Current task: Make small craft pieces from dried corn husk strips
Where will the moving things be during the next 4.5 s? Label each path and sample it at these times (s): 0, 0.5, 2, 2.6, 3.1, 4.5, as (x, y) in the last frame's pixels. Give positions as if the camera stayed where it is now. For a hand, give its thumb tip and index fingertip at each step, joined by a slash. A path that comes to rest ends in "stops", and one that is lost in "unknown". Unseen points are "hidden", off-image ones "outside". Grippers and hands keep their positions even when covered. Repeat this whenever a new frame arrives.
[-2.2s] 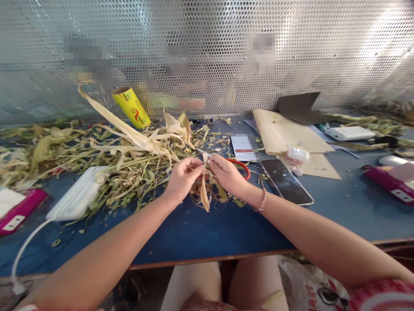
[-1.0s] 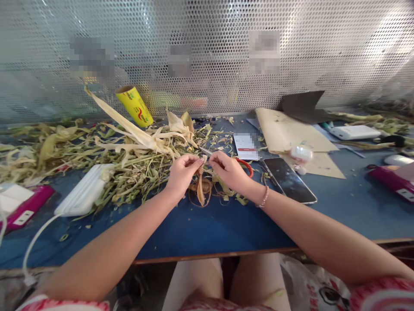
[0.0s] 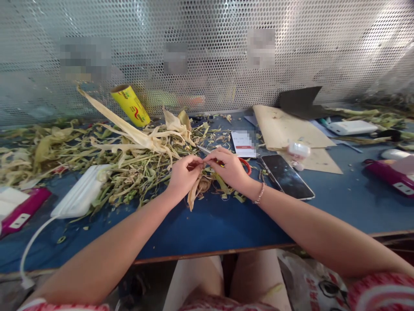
small dried corn husk piece tied with twine: (193, 190) (190, 193) (203, 194) (202, 195) (201, 196) (195, 196)

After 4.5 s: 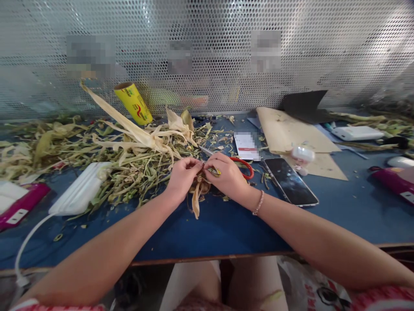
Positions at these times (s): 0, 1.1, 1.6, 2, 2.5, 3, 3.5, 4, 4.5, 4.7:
small dried corn husk piece tied with twine: (196, 197) (209, 190) (206, 194) (207, 194) (210, 193) (213, 192) (215, 193) (217, 192) stops
right hand: (207, 169)/(204, 171) (211, 165)/(207, 166) (210, 165)/(209, 168) (211, 165)/(211, 167) (211, 165)/(210, 166) (212, 165)/(211, 166) (214, 168)/(215, 168) (211, 166)/(212, 167) stops

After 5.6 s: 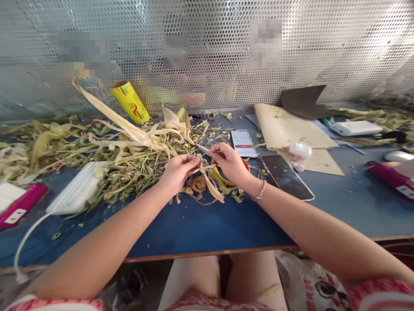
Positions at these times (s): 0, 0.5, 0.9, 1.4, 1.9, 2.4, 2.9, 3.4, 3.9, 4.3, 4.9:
small dried corn husk piece tied with twine: (212, 187) (214, 188) (213, 184) (210, 189) (208, 191) (202, 191) (196, 194) stops
right hand: (214, 155)/(210, 155) (211, 153)/(215, 163) (213, 150)/(218, 160) (210, 153)/(215, 162) (211, 153)/(209, 159) (205, 163)/(206, 161) (205, 164)/(205, 166) (207, 163)/(207, 166) (205, 165)/(205, 163) (203, 164)/(206, 160) (202, 165)/(207, 159)

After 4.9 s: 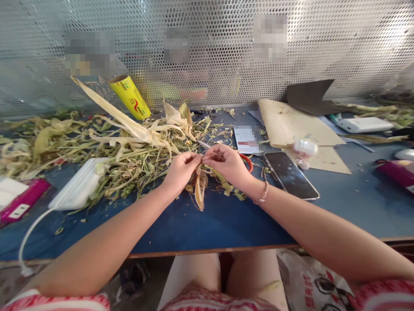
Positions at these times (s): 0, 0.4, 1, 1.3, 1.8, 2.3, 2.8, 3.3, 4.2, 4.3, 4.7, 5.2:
small dried corn husk piece tied with twine: (199, 191) (198, 191) (204, 189) (209, 188) (206, 189) (211, 187) (212, 187) (211, 189) (203, 190) (203, 191) (203, 190) (196, 190)
right hand: (204, 162)/(209, 156) (204, 164)/(209, 158) (206, 162)/(206, 164) (208, 161)/(210, 163) (207, 159)/(211, 162) (208, 159)/(211, 161) (209, 160)/(211, 163) (207, 159)/(212, 162) (207, 161)/(209, 162) (207, 160)/(209, 163) (210, 155)/(209, 157) (207, 157)/(209, 159)

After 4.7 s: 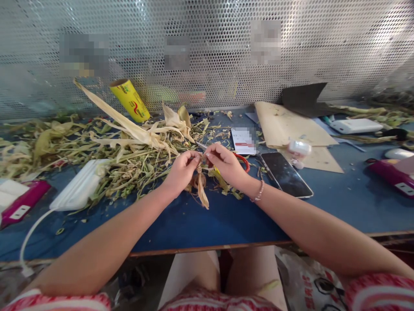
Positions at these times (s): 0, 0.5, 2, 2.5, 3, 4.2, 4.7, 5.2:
left hand: (201, 157)/(202, 161) (203, 158)/(202, 161) (202, 157)/(202, 158) (204, 159)/(202, 157) (204, 162)/(202, 159) stops
right hand: (207, 155)/(207, 157) (205, 158)/(206, 159) (203, 161)/(206, 161) stops

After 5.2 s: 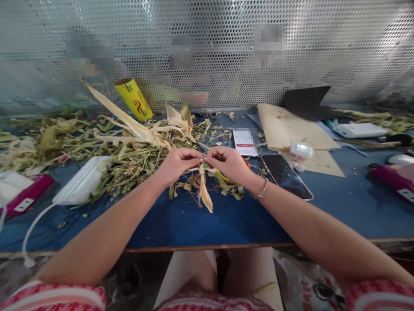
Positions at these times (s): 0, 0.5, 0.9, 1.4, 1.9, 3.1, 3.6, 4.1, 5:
small dried corn husk piece tied with twine: (204, 190) (204, 191) (203, 191) (202, 189) (197, 187) (201, 182) (202, 188) (196, 191) (191, 183)
left hand: (205, 162)/(204, 159) (206, 160)/(203, 162) (203, 160)/(202, 162) (200, 161)/(201, 162) (197, 156)/(199, 158) (193, 155)/(196, 156) (199, 157)/(197, 163) (197, 158)/(194, 165) unknown
right hand: (205, 159)/(208, 163) (205, 160)/(208, 163) (206, 161)/(209, 161) (207, 164)/(207, 162) (207, 165)/(207, 161) (203, 163)/(208, 164) (204, 163)/(206, 171) (202, 167)/(212, 174) (200, 166)/(210, 172)

